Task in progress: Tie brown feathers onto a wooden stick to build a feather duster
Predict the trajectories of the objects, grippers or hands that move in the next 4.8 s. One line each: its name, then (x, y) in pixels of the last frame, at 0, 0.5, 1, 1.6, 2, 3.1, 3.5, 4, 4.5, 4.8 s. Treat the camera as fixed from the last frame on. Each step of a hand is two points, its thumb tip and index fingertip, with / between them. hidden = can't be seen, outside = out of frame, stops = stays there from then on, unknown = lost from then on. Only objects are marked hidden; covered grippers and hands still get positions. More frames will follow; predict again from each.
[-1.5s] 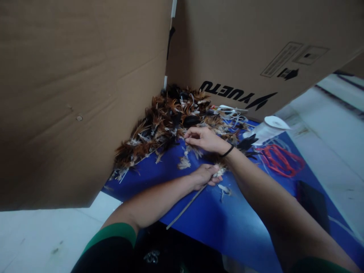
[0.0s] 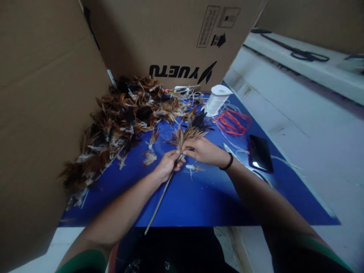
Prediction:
wooden stick with feather bunch: (180, 153) (181, 152) (181, 152) (180, 153) (179, 154) (178, 152) (178, 151) (179, 150) (177, 150) (176, 147)
brown feather tuft: hidden hidden hidden hidden (168, 117) (181, 140) (181, 141) (180, 141) hidden hidden
right hand: (186, 151)/(183, 154) (186, 150)/(184, 150) (186, 150)/(183, 150) (163, 114)/(161, 112) (163, 110)/(162, 112) (189, 149)/(183, 152) (187, 148)/(183, 150) (186, 149)/(183, 151) (192, 141)/(192, 138) (198, 151)/(199, 155)

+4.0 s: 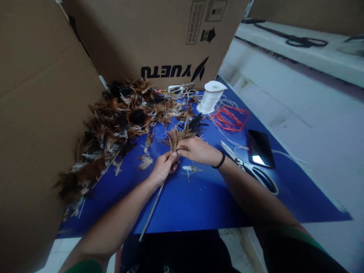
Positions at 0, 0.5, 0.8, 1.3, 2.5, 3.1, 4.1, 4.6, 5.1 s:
wooden stick with feather bunch: (173, 152) (171, 152) (170, 149) (175, 162) (174, 156) (174, 156) (166, 146) (138, 134) (132, 133)
slim brown and white feather tuft: (148, 141) (148, 141) (148, 141) (148, 141) (178, 148) (178, 145) hidden hidden hidden
left hand: (177, 153)/(179, 160) (176, 151)/(175, 158) (174, 149)/(173, 157) (183, 157)/(181, 165) (176, 153)/(177, 157) (179, 155)/(181, 157) (167, 147)/(166, 150) (138, 134)/(144, 128) (133, 137)/(138, 131)
right hand: (181, 151)/(178, 153) (186, 142)/(185, 140) (190, 154)/(192, 157) (161, 151)/(156, 154) (185, 155)/(180, 157) (181, 153)/(176, 156) (199, 132)/(200, 132) (184, 133)/(182, 132) (191, 117)/(186, 115)

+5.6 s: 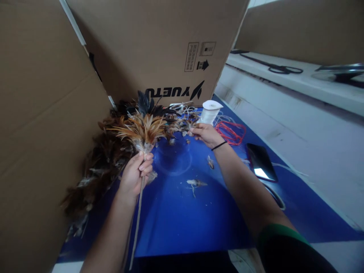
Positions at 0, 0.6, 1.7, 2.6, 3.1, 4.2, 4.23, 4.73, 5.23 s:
wooden stick with feather bunch: (144, 150) (156, 154) (161, 155) (164, 159) (167, 162) (178, 169) (178, 169) (163, 159) (135, 151)
brown feather tuft: (189, 129) (172, 148) (172, 148) hidden hidden hidden hidden hidden hidden
left hand: (145, 153)/(148, 153) (155, 156)/(158, 158) (165, 157)/(164, 162) (170, 160)/(168, 164) (171, 162)/(170, 167) (179, 170)/(178, 173) (179, 170)/(178, 173) (169, 160)/(167, 167) (141, 149)/(142, 155)
right hand: (190, 130)/(191, 130) (167, 151)/(168, 148) (164, 156)/(164, 153) (167, 160)/(167, 156) (170, 163)/(171, 161) (178, 171)/(179, 168) (178, 171)/(178, 168) (175, 164)/(172, 158) unknown

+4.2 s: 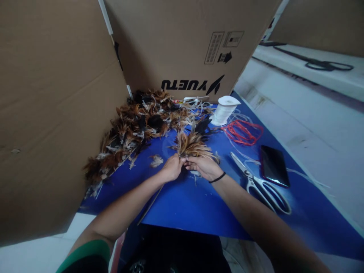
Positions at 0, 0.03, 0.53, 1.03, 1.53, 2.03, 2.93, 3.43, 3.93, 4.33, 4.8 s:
wooden stick with feather bunch: (183, 158) (183, 157) (170, 145) (146, 134) (149, 134) (153, 136) (163, 142) (163, 143) (164, 142) (168, 143) (175, 148)
brown feather tuft: hidden hidden hidden hidden (179, 110) (177, 124) (174, 137) (173, 138) hidden hidden hidden
left hand: (184, 158)/(183, 161) (184, 158)/(183, 161) (176, 146)/(173, 153) (151, 132)/(152, 138) (151, 134)/(154, 138) (152, 137)/(157, 138) (166, 141)/(167, 149) (166, 143)/(167, 148) (165, 140)/(166, 148) (172, 143)/(169, 151) (181, 148)/(175, 155)
right hand: (183, 159)/(184, 156) (183, 158)/(184, 156) (181, 151)/(179, 146) unknown

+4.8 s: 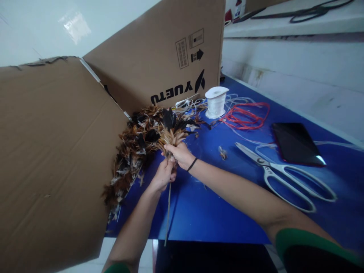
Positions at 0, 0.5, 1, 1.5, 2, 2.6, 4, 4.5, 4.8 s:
wooden stick with feather bunch: (172, 158) (171, 159) (171, 161) (168, 161) (168, 162) (168, 162) (155, 154) (181, 160) (181, 161)
dark brown feather bundle with red tie: hidden hidden hidden hidden hidden hidden (183, 153) (223, 147) (199, 158)
left hand: (176, 157)/(175, 164) (165, 151)/(177, 160) (174, 154)/(176, 160) (175, 156)/(171, 163) (176, 162)/(173, 163) (180, 164)/(172, 164) (167, 155)/(160, 158) (178, 161)/(178, 156) (180, 162)/(180, 159)
right hand: (164, 147)/(164, 147) (165, 146)/(167, 148) (165, 146)/(164, 149) (164, 147)/(163, 150) (162, 148)/(161, 153) (161, 150)/(162, 155) (189, 163)/(186, 161) (201, 155)/(203, 152) (192, 160)/(187, 160)

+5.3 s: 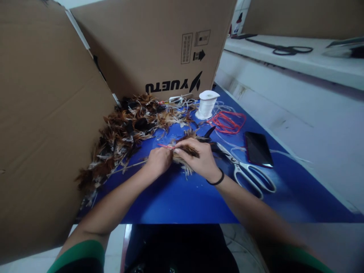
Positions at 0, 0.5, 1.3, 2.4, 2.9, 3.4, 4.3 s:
wooden stick with feather bunch: (172, 154) (170, 154) (174, 153) (163, 149) (149, 144) (148, 149) (151, 151)
length of white string: (237, 149) (237, 149) (237, 149) (237, 149) (237, 149) (237, 149) (215, 131)
left hand: (168, 154)/(169, 154) (165, 155)/(167, 152) (170, 154)/(170, 152) (162, 154)/(163, 147) (161, 144)/(147, 153) (158, 148)/(150, 155) (160, 150)/(151, 157)
right hand: (178, 150)/(175, 148) (179, 152)/(173, 153) (176, 153)/(174, 157) (185, 150)/(185, 151) (210, 129)/(207, 132) (193, 140)/(190, 138) (213, 134)/(210, 131)

